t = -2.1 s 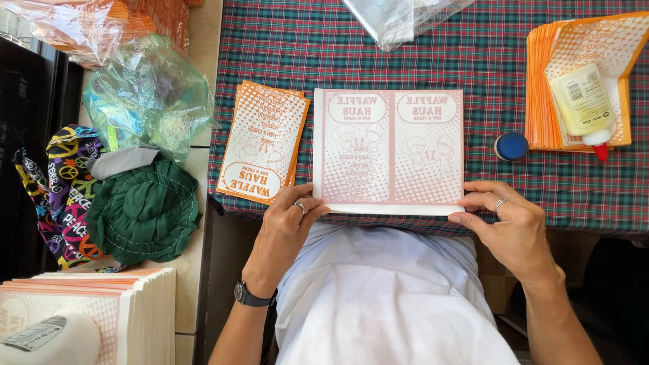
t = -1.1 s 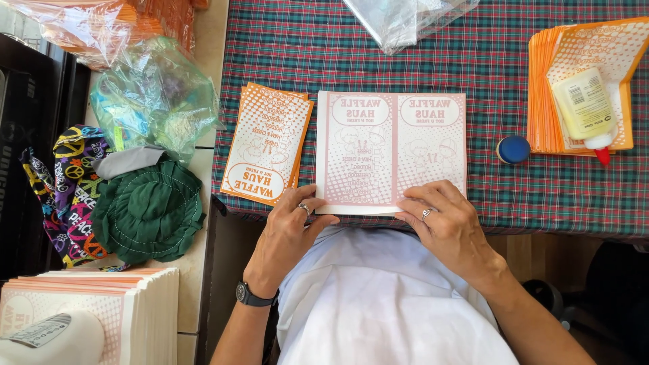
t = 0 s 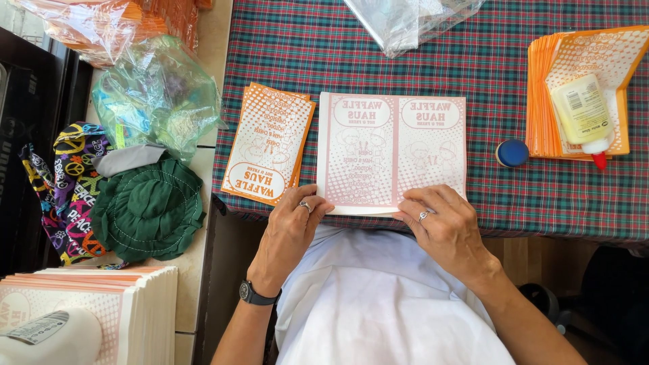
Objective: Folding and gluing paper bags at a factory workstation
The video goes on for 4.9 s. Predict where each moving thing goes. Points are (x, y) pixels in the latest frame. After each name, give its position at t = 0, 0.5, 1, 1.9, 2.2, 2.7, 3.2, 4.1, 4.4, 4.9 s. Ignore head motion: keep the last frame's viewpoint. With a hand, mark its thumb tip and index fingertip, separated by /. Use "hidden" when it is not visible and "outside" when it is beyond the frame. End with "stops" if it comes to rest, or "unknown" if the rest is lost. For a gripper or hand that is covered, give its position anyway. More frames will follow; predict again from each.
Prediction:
left hand: (330, 206)/(320, 203) (332, 209)/(320, 203) (329, 202)/(319, 202) (325, 206)/(319, 202) (326, 205)/(320, 202) (326, 194)/(319, 201) (328, 194)/(320, 198) (341, 212)/(342, 209) (340, 225)/(359, 200) (379, 239)/(398, 201)
right hand: (396, 210)/(400, 210) (397, 204)/(402, 207) (397, 204)/(399, 208) (395, 209)/(397, 208) (392, 209)/(395, 212) (395, 201)/(396, 203) (395, 201)/(393, 199) (398, 202)/(396, 201) (398, 199)/(398, 200) (424, 206)/(428, 201)

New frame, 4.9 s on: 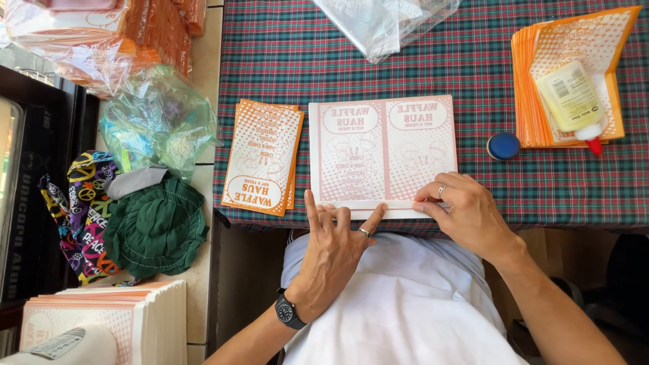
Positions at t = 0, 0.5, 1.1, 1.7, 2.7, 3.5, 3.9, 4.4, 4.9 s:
small round blue-lidded jar: (503, 146) (503, 146) (503, 146) (500, 149) (430, 205) (339, 204) (346, 207) (332, 208) (274, 178)
folded orange Waffle Haus paper bag: (262, 157) (262, 157) (262, 157) (262, 157) (262, 157) (262, 157) (262, 157) (255, 156) (249, 152)
left hand: (375, 241)/(389, 202) (378, 249)/(394, 201) (376, 252)/(394, 202) (374, 254)/(393, 203) (361, 244)/(359, 207) (360, 230)/(351, 201) (359, 220)/(358, 209) (344, 217)/(344, 208) (287, 191)/(295, 184)
right hand: (417, 205)/(420, 201) (417, 206)/(431, 201) (435, 206)/(446, 193) (491, 159)/(498, 150) (425, 217)/(420, 205) (349, 216)/(352, 184) (373, 217)/(369, 212) stops

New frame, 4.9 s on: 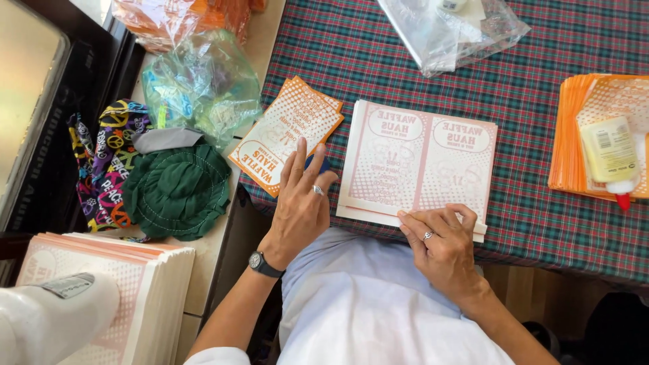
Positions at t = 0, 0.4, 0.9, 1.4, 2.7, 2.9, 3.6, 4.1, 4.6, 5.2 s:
Waffle Haus printed paper sheet: (419, 164) (420, 164) (428, 165) (419, 152) stops
left hand: (324, 181)/(335, 175) (346, 199)/(344, 208) (370, 214)/(364, 207) (393, 206)/(398, 201) (445, 214)/(437, 213) (444, 211)/(437, 212) (441, 212)/(436, 211) (442, 212)/(435, 210) (376, 204)/(365, 202) (373, 195)/(357, 200)
right hand: (400, 226)/(400, 218) (402, 219)/(403, 215) (401, 206)/(396, 214) (452, 195)/(449, 199) (458, 223)/(461, 219) (463, 216)/(464, 218) (460, 216)/(465, 218) (470, 237)/(457, 231) (428, 244)/(426, 219) (424, 240)/(420, 217)

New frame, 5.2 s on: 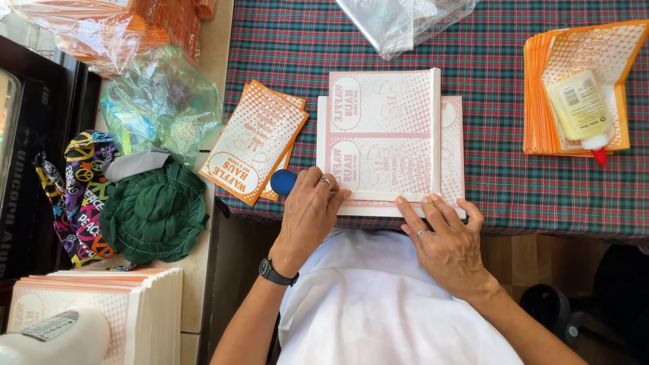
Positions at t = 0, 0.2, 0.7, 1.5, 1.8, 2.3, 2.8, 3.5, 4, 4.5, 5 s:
small round blue-lidded jar: (284, 182) (284, 182) (284, 182) (284, 182) (277, 182) (335, 199) (319, 193) (302, 190) (294, 187) (399, 199) (477, 193)
left hand: (348, 188)/(335, 195) (347, 188)/(334, 195) (332, 188)/(330, 189) (353, 211)/(359, 200) (288, 189)/(285, 174) (335, 211)/(348, 192) (322, 203)/(332, 185) (321, 199)/(320, 181) (306, 192)/(309, 175) (395, 216)/(386, 195) (386, 217)/(380, 193)
right hand: (404, 225)/(396, 203) (405, 223)/(395, 202) (407, 223)/(397, 200) (401, 225)/(391, 204) (406, 222)/(395, 205) (410, 216)/(393, 203) (422, 220)/(400, 197) (450, 228)/(426, 191) (449, 224)/(425, 189) (404, 223)/(401, 198) (465, 201)/(475, 202)

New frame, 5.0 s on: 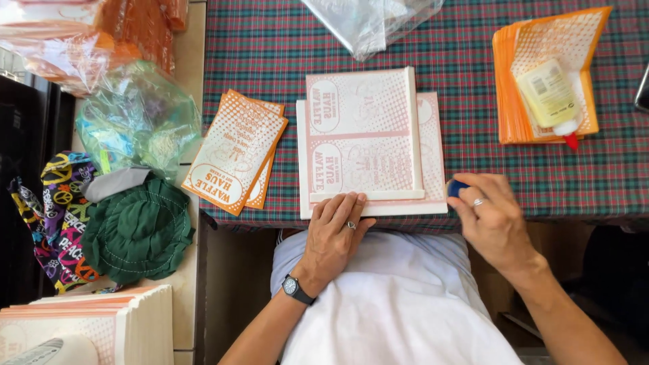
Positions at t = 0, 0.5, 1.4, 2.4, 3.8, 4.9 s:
Waffle Haus printed paper sheet: (364, 136) (356, 149) (336, 156) (329, 214) (322, 226) (385, 111)
small round blue-lidded jar: (458, 189) (474, 183) (436, 125) (429, 126) stops
left hand: (373, 218)/(365, 195) (367, 227)/(348, 204) (369, 210)/(379, 207) (362, 186)/(363, 170) (333, 184)/(327, 177) (369, 150)/(377, 146)
right hand: (448, 197)/(458, 197) (459, 183)/(469, 178) (425, 132)/(432, 128) (385, 203)/(376, 198) (395, 222)/(393, 217) (457, 151)/(449, 159)

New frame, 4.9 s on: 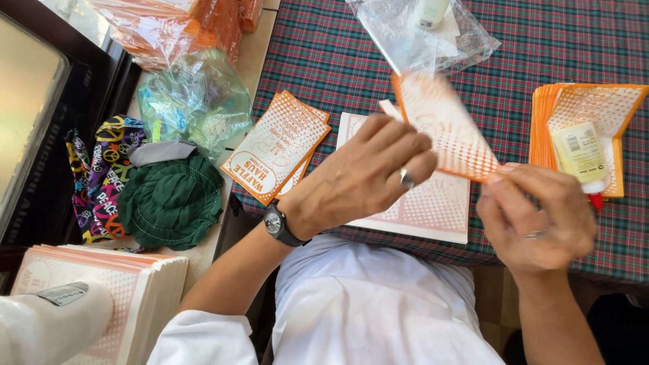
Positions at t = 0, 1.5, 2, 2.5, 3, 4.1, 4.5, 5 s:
Waffle Haus printed paper sheet: (441, 130) (400, 172) (402, 169) (399, 169) (397, 168) (396, 170) (397, 171) (415, 166)
small round blue-lidded jar: (467, 155) (467, 155) (465, 156) (418, 218) (430, 200) (405, 223) (510, 213) (506, 211)
left hand: (422, 160)/(431, 158) (378, 216)/(381, 205) (376, 213)/(383, 201) (374, 216)/(380, 200) (370, 217)/(397, 217) (371, 217)/(382, 187) (398, 222)/(381, 206) (389, 193)/(398, 181)
right hand: (498, 178)/(490, 184) (423, 226)/(410, 224) (455, 170)/(466, 161) (405, 228)/(408, 211) (411, 206)/(423, 192) (389, 231)/(396, 215) (502, 221)/(512, 206) (479, 195)/(499, 162)

